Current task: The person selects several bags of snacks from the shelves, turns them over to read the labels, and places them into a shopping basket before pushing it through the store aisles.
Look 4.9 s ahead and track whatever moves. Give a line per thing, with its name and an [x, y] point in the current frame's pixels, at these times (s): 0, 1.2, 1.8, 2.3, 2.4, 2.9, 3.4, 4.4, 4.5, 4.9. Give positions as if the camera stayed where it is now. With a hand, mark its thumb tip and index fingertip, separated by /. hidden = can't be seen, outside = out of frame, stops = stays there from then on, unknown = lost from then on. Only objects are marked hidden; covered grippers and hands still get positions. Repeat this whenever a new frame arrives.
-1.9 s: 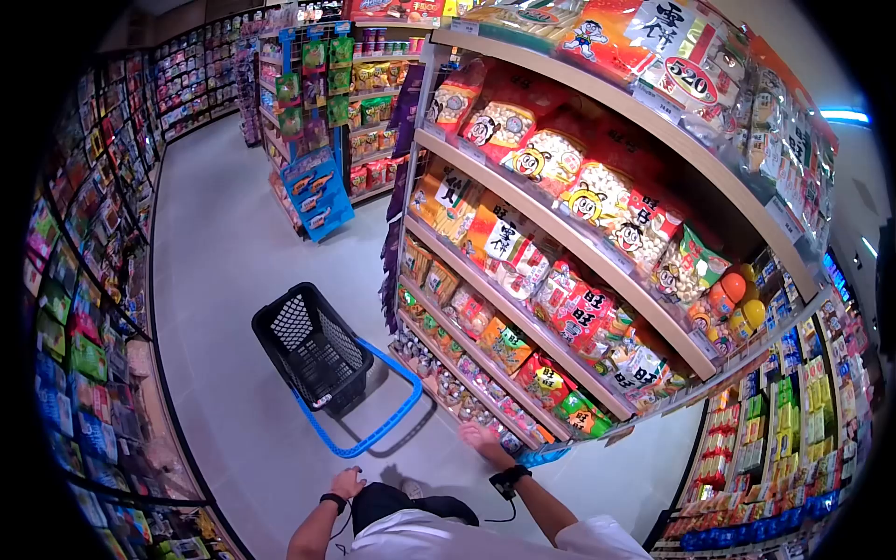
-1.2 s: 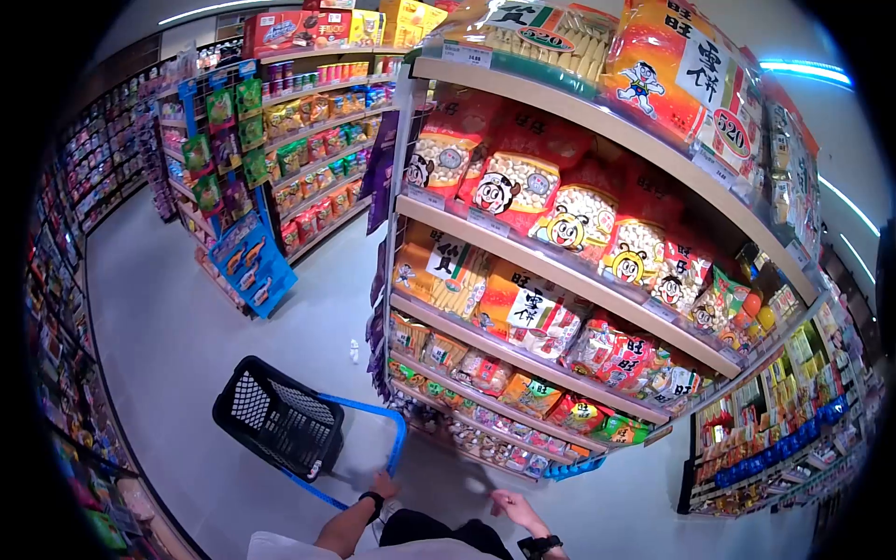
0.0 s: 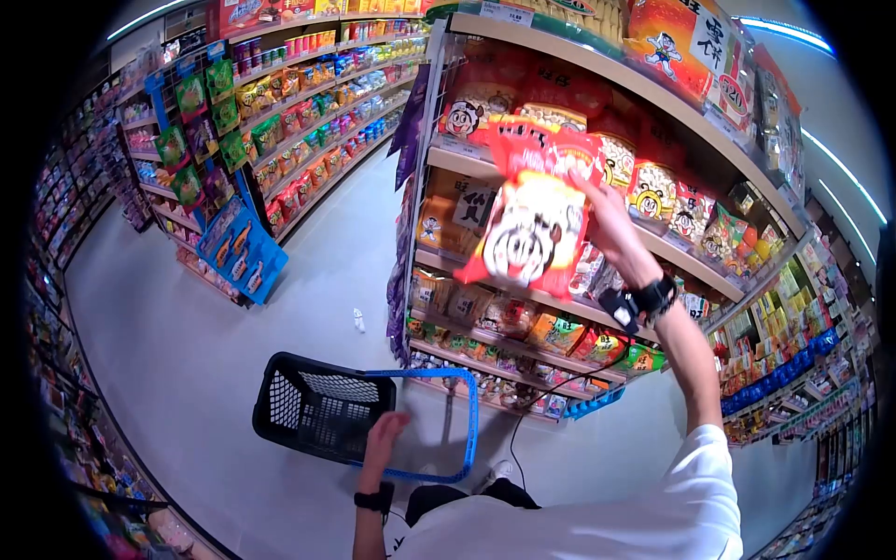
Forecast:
red Wangzai mini bun snack bag: [532, 213] [557, 498] [459, 495] [365, 409] [366, 394] [341, 354] [329, 363] [366, 421] stops
left hand: [396, 417]/[407, 416] [527, 537]/[519, 515] [419, 518]/[429, 509] [369, 473]/[361, 442] [367, 454]/[362, 428] [330, 396]/[333, 383] [302, 380]/[316, 386] [349, 445]/[354, 445] [345, 433]/[349, 436] [334, 422]/[339, 428]
right hand: [576, 173]/[564, 181] [598, 472]/[590, 456] [479, 449]/[473, 425] [380, 431]/[379, 412] [385, 404]/[380, 393] [377, 351]/[366, 357] [333, 381]/[339, 383] [359, 434]/[372, 434] [357, 429]/[363, 428] [358, 424]/[359, 412]

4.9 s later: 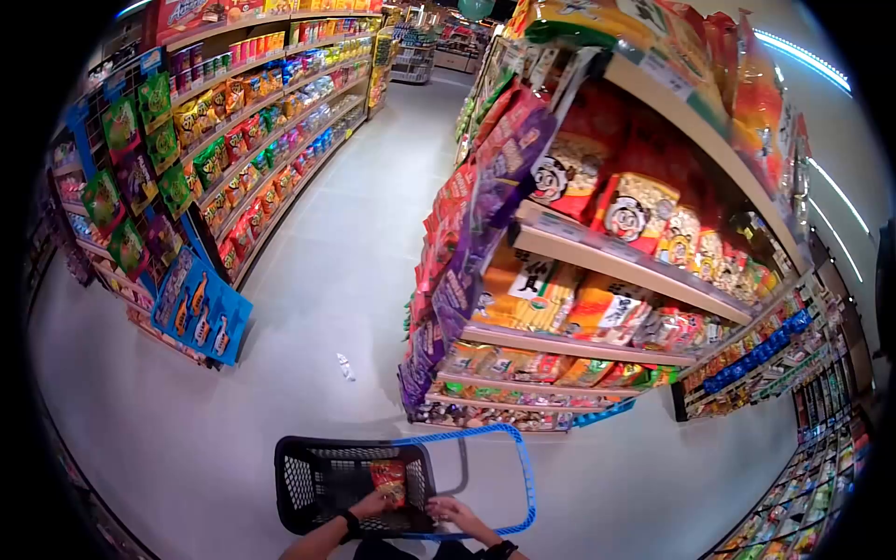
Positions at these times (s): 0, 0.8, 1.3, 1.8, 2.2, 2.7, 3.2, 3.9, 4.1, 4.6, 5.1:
red Wangzai mini bun snack bag: [637, 203] [659, 191] [663, 378] [522, 510] outside outside outside [617, 558] [590, 559] [515, 554] [451, 529]
left hand: [392, 500]/[398, 505] [659, 210]/[640, 186] [646, 445]/[679, 404] [480, 554]/[478, 539] outside outside outside outside outside [495, 559]/[490, 551] [416, 533]/[412, 518]
right hand: [441, 508]/[435, 494] [676, 213]/[682, 198] [643, 408]/[628, 376] [579, 482]/[540, 483] [514, 547]/[512, 520] [539, 532]/[533, 525] [605, 540]/[594, 525] outside/[612, 559] outside/[615, 554] [549, 552]/[547, 546] [483, 536]/[482, 526]

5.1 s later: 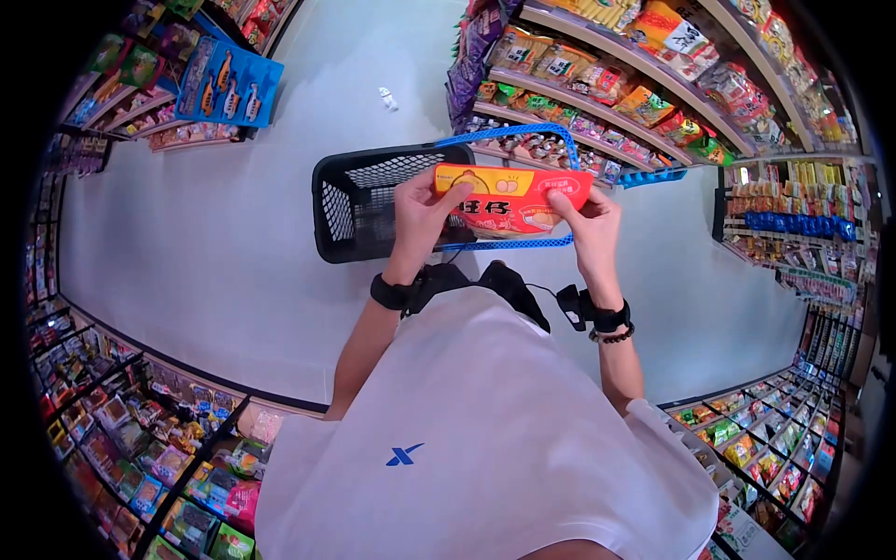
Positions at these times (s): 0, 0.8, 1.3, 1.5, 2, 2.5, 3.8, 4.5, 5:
red Wangzai mini bun snack bag: [510, 200] [416, 221] [426, 211] stops
red Wangzai mini bun snack bag: hidden hidden hidden hidden hidden hidden hidden [617, 157] [625, 296]
left hand: [470, 186]/[466, 171] [411, 210]/[400, 206] [422, 197]/[414, 197] [419, 192]/[414, 192] [421, 215]/[417, 213] [437, 232]/[437, 229] unknown
right hand: [553, 195]/[551, 186] [422, 209]/[428, 205] [438, 197]/[446, 194] [437, 194]/[441, 192] [452, 205]/[451, 200] [555, 273]/[544, 262] unknown

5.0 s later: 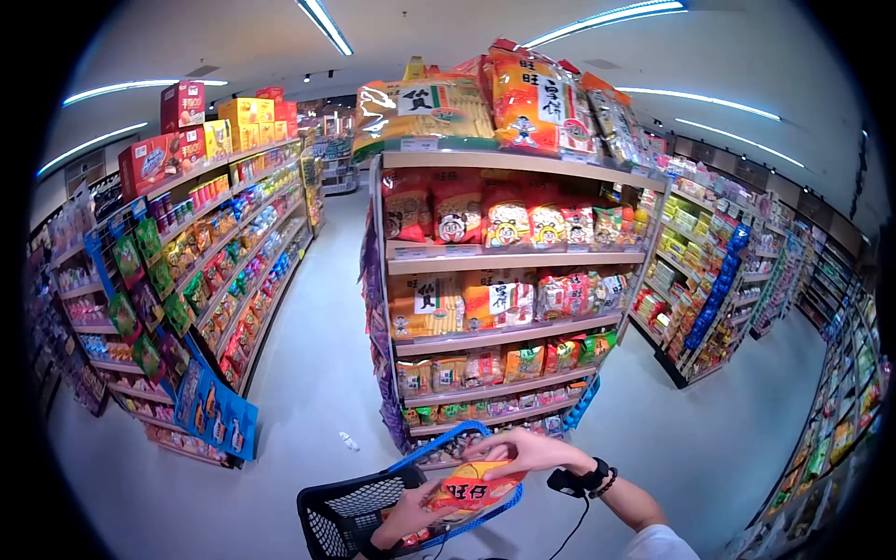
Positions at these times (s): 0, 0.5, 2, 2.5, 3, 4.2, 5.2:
red Wangzai mini bun snack bag: [469, 490] [521, 513] outside [447, 515] [401, 517] stops
left hand: [456, 508]/[446, 486] outside/[500, 539] outside outside/[430, 536] [382, 507]/[377, 503] [368, 545]/[371, 549] [467, 204]/[445, 216]
right hand: [489, 475]/[469, 456] [591, 479]/[602, 458] [480, 540]/[481, 535] [426, 526]/[436, 509] [401, 490]/[402, 488] [415, 527]/[416, 527] [537, 296]/[526, 290]

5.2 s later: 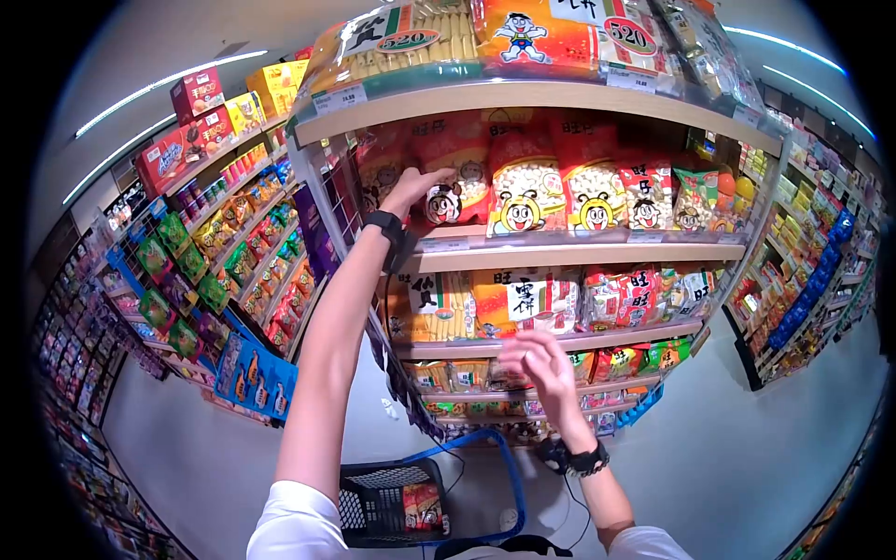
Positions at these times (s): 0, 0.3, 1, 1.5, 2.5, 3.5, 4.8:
red Wangzai mini bun snack bag: [452, 175] [436, 178] [441, 450] [386, 518] [500, 554] outside [373, 518]
left hand: [452, 171]/[430, 188] [442, 196]/[422, 180] [434, 533]/[406, 491] [311, 553]/[342, 540] outside outside [332, 557]/[315, 539]
right hand: [531, 355]/[520, 336] [633, 419]/[622, 409] [437, 526]/[420, 476] outside/[324, 542] outside outside/[518, 557] [346, 495]/[355, 470]

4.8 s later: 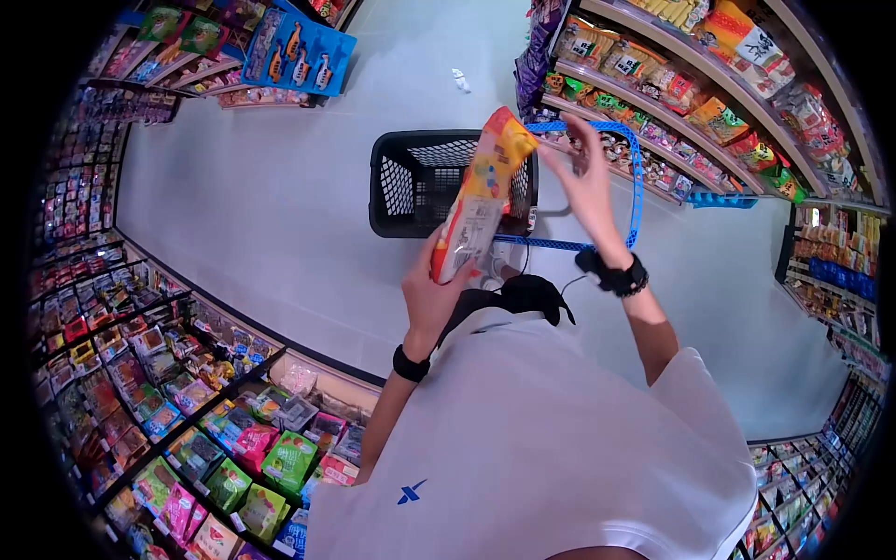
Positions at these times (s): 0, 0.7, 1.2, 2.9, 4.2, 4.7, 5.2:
red Wangzai mini bun snack bag: [480, 199] [462, 243] [490, 186] stops
left hand: [472, 262]/[444, 230] [440, 213]/[434, 217] [467, 190]/[461, 178] unknown
right hand: [544, 152]/[566, 116] [462, 213]/[466, 211] [490, 210]/[498, 214] unknown

